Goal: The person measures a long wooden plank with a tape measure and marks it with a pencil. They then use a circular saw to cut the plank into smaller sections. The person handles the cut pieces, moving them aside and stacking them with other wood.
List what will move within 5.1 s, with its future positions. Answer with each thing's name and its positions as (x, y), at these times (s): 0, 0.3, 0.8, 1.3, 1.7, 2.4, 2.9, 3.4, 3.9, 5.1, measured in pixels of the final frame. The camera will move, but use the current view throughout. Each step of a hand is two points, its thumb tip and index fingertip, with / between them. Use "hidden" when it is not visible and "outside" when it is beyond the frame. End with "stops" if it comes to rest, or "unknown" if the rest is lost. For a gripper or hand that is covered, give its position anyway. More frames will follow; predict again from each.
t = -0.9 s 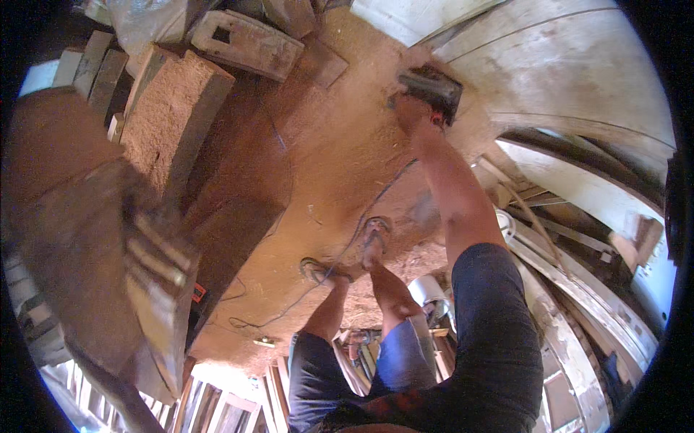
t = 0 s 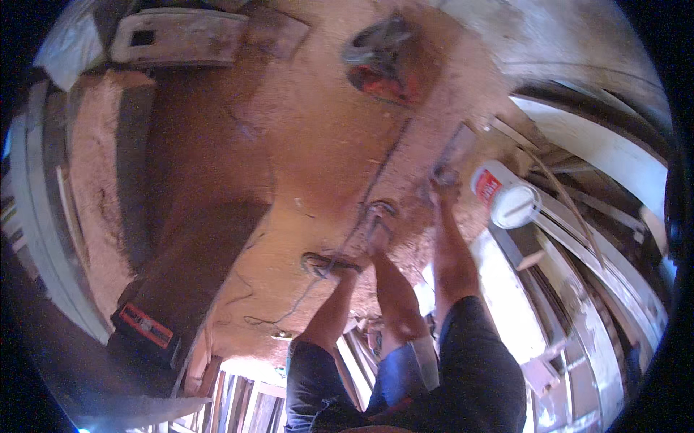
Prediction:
short brown plank offcut: (451, 158) (427, 175) (142, 31) hidden hidden hidden hidden hidden hidden hidden
left hand: (72, 348)/(67, 337) (77, 364)/(70, 352) (74, 358)/(75, 346) (61, 367)/(65, 345) outside/(93, 411) (332, 381)/(340, 371) (321, 388)/(328, 381) (233, 403)/(236, 396) (233, 406)/(237, 400) (212, 399)/(215, 399)
right hand: (424, 177)/(445, 168) (409, 203)/(419, 195) (174, 175)/(232, 45) (370, 238)/(377, 209) (443, 296)/(444, 284) (245, 347)/(242, 344) (217, 408)/(199, 404) (191, 410)/(168, 408) (195, 415)/(175, 411) (202, 405)/(182, 401)

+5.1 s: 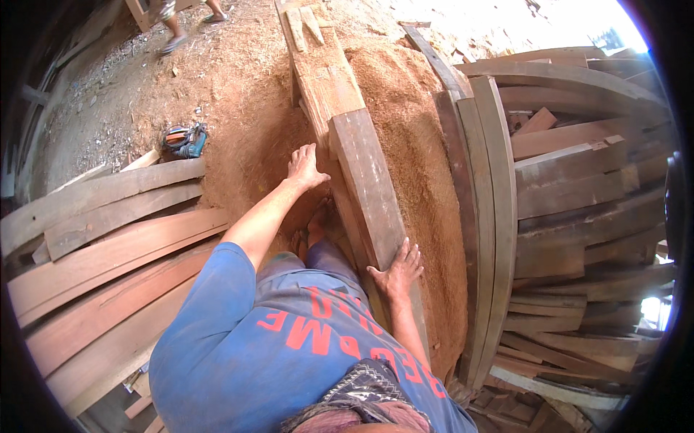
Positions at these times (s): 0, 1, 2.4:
long grey-brown wooden plank: (385, 227) (387, 233) (352, 131)
small pale wooden block: hidden (302, 146) (340, 73)
left hand: (327, 179)/(311, 144) (299, 163)/(299, 121) (229, 170)/(227, 182)
right hand: (373, 271)/(411, 241) (386, 265)/(419, 228) (300, 169)/(303, 165)

